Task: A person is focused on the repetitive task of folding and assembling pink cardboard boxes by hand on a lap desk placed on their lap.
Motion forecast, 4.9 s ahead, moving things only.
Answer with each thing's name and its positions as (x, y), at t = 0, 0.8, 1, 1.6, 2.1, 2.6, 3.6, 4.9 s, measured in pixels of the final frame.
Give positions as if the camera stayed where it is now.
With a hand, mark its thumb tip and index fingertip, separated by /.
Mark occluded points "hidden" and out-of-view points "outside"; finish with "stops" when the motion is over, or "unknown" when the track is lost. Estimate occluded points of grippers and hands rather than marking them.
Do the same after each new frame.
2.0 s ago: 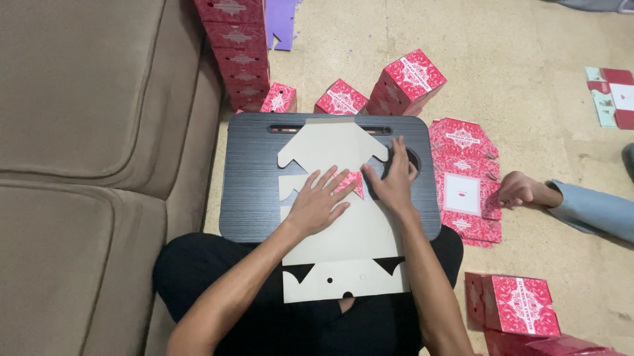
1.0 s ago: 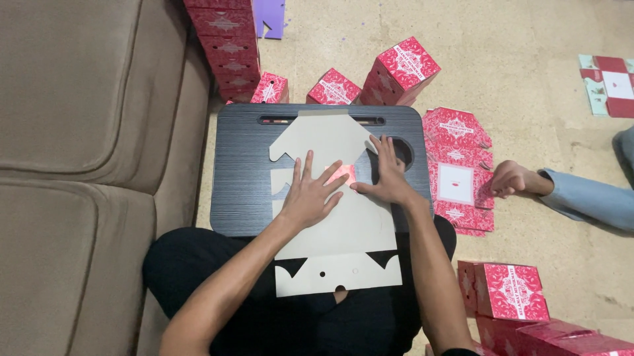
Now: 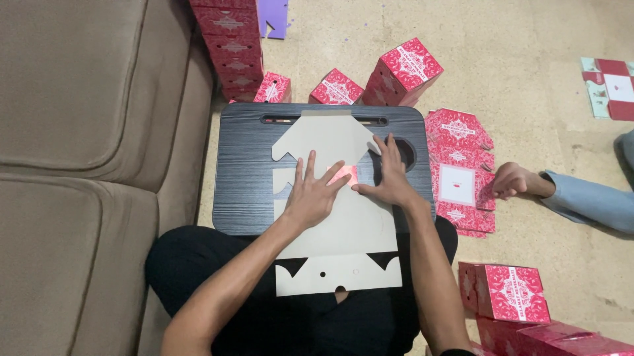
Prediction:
left hand: (335, 189)/(348, 178) (336, 190)/(349, 178) (338, 190)/(348, 176) (338, 189)/(348, 177) (340, 190)/(342, 155) (332, 173)/(334, 149) (279, 156)/(270, 155) (312, 182)/(308, 176)
right hand: (351, 190)/(373, 136) (349, 191)/(371, 138) (353, 166)/(377, 137) (351, 181)/(376, 137) (352, 200)/(362, 179) (318, 209)/(326, 183) (319, 199)/(337, 172) (319, 205)/(324, 184)

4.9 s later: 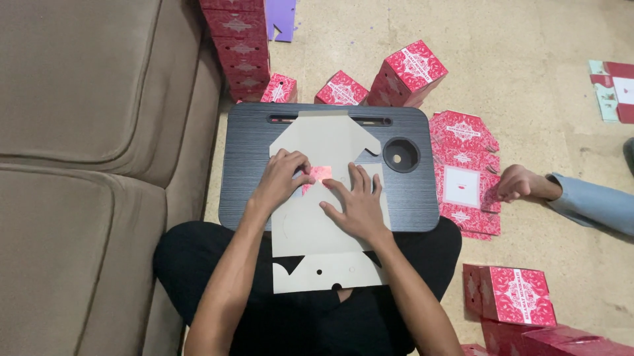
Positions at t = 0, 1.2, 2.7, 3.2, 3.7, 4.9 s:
flat pink box blank with plain beige inner side: (328, 197) (327, 196) (327, 191) (328, 193) (322, 184) (324, 173)
left hand: (313, 180)/(309, 174) (317, 181)/(318, 166) (317, 182)/(318, 159) (317, 171)/(319, 153) (322, 191)/(321, 148) (346, 219)/(349, 192)
right hand: (320, 202)/(325, 182) (320, 202)/(325, 180) (319, 197)/(325, 177) (319, 197)/(325, 177) (317, 188)/(329, 167) (374, 202)/(385, 202)

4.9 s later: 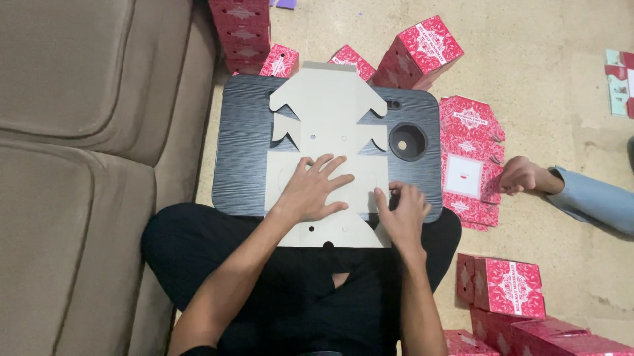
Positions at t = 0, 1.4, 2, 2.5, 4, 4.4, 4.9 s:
left hand: (349, 205)/(353, 177) (343, 179)/(352, 158) (342, 176)/(355, 160) (348, 185)/(355, 161) (344, 175)/(355, 158) (344, 176)/(355, 158) (335, 161)/(337, 130)
right hand: (378, 189)/(389, 189) (357, 145)/(390, 119) (354, 155)/(385, 125) (358, 149)/(394, 120) (357, 173)/(385, 135) (355, 203)/(381, 164) (317, 237)/(308, 226)

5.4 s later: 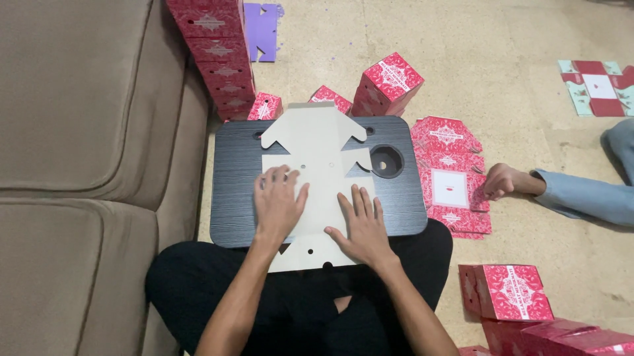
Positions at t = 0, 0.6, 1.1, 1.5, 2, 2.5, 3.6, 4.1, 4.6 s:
left hand: (309, 188)/(300, 174) (284, 186)/(258, 168) (280, 183)/(257, 166) (279, 186)/(282, 168) (310, 212)/(314, 192) (307, 204)/(307, 190) (305, 234)/(308, 189) (307, 214)/(309, 189) (307, 238)/(309, 188)
right hand: (323, 228)/(339, 197) (321, 225)/(337, 193) (323, 224)/(338, 193) (331, 213)/(338, 195) (318, 217)/(332, 189) (319, 215)/(321, 192) stops

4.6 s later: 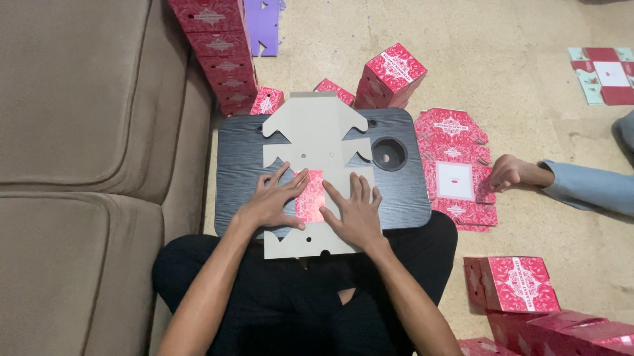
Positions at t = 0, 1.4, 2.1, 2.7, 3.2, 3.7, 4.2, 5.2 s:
left hand: (309, 230)/(310, 180) (326, 208)/(328, 175) (332, 264)/(329, 205) (314, 224)/(322, 196) (309, 207)/(318, 188) (309, 210)/(317, 192) (314, 211)/(319, 191) (316, 224)/(318, 192)
right hand: (320, 209)/(324, 184) (332, 201)/(326, 185) (332, 200)/(327, 182) (386, 176)/(353, 175) (354, 208)/(360, 173) (362, 201)/(350, 196) (305, 223)/(315, 179) (347, 219)/(363, 176)

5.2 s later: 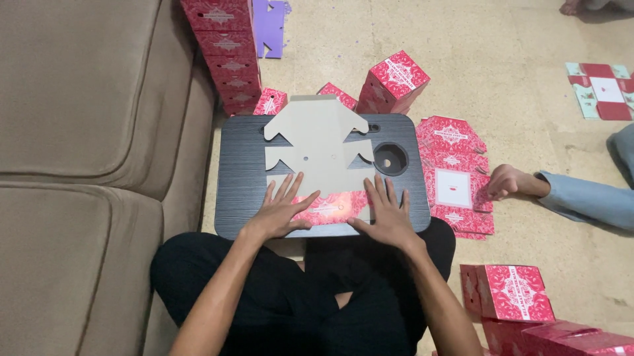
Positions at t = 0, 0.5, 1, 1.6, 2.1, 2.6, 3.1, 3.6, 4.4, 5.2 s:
flat pink box blank with plain beige inner side: (320, 175) (320, 174) (321, 175) (320, 175) (319, 174) (320, 177) (319, 177) (331, 171) (357, 179) (355, 183)
left hand: (317, 226)/(319, 194) (318, 226)/(320, 195) (318, 227)/(320, 195) (316, 225)/(319, 195) (313, 221)/(319, 195) (309, 230)/(317, 193) (307, 226)/(317, 195) (307, 211)/(311, 199) (276, 218)/(295, 206) (293, 190)/(294, 169)
right hand: (347, 222)/(365, 180) (325, 224)/(343, 173) (328, 219)/(339, 172) (347, 221)/(363, 171) (330, 226)/(349, 174) (352, 221)/(361, 189) (345, 223)/(361, 189) (363, 234)/(366, 222) (310, 217)/(305, 197) (301, 205)/(305, 200)

